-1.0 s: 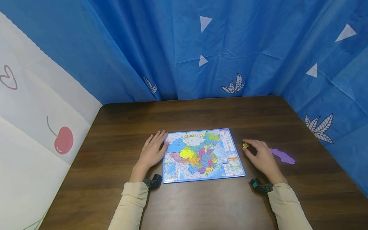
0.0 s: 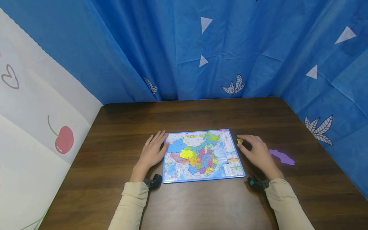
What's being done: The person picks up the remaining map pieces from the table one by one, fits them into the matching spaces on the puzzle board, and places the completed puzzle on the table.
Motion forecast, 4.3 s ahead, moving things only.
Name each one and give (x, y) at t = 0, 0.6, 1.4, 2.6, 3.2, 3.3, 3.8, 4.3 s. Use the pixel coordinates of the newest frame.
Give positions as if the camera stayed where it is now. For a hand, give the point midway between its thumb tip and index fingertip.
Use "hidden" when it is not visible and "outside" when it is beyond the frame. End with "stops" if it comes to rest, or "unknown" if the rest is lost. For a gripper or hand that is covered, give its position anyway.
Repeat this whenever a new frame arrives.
small yellow map piece: (240, 141) (234, 139) (225, 138) (211, 145) (208, 147) (208, 148) stops
right hand: (240, 142) (234, 141) (223, 140) (209, 147) (205, 149) stops

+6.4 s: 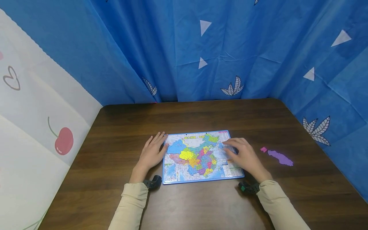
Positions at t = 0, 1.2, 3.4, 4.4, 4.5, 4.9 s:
small pink map piece: (264, 149) hidden (260, 148) (246, 144) (244, 144) (237, 143)
right hand: (224, 148) (250, 148) (259, 147) (245, 145) (244, 145) (237, 145)

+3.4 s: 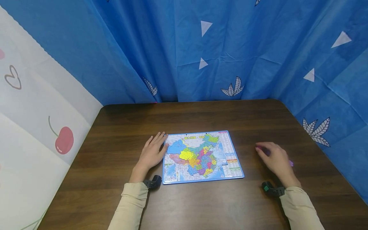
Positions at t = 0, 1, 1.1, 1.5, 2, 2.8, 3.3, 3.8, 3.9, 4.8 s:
small pink map piece: (260, 148) (246, 145) (244, 145) (237, 143) (229, 143) (219, 145) (214, 146) (211, 148) stops
right hand: (259, 148) (245, 145) (244, 145) (237, 145) (228, 144) (217, 147) (212, 148) (209, 150) stops

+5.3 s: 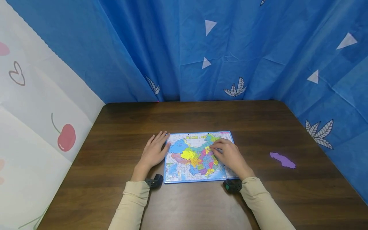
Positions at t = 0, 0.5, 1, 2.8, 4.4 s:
large purple map piece: (283, 160) (283, 160) (283, 160) (283, 160) (274, 157)
right hand: (211, 151) (211, 151) (211, 150) (235, 151) (268, 156)

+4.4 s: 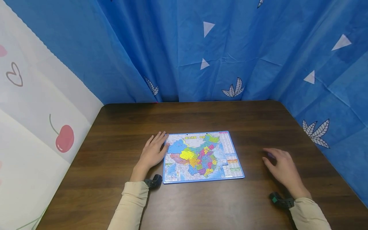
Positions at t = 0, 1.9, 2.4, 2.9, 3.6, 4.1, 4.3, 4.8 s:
large purple map piece: (272, 156) (266, 166) (260, 163) (257, 160) (255, 160) (254, 158) (253, 157) (251, 154)
right hand: (266, 156) (267, 161) (264, 160) (259, 161) (259, 164) (258, 161) (258, 161) (255, 157)

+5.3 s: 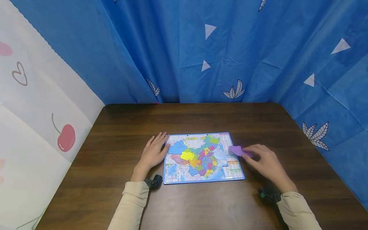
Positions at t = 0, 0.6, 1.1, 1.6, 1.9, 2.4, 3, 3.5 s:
large purple map piece: (240, 151) (227, 149) (220, 148) (212, 148) (207, 148) (199, 150) (190, 155) (181, 159)
right hand: (244, 155) (231, 153) (223, 152) (215, 151) (210, 153) (201, 154) (191, 159) (182, 162)

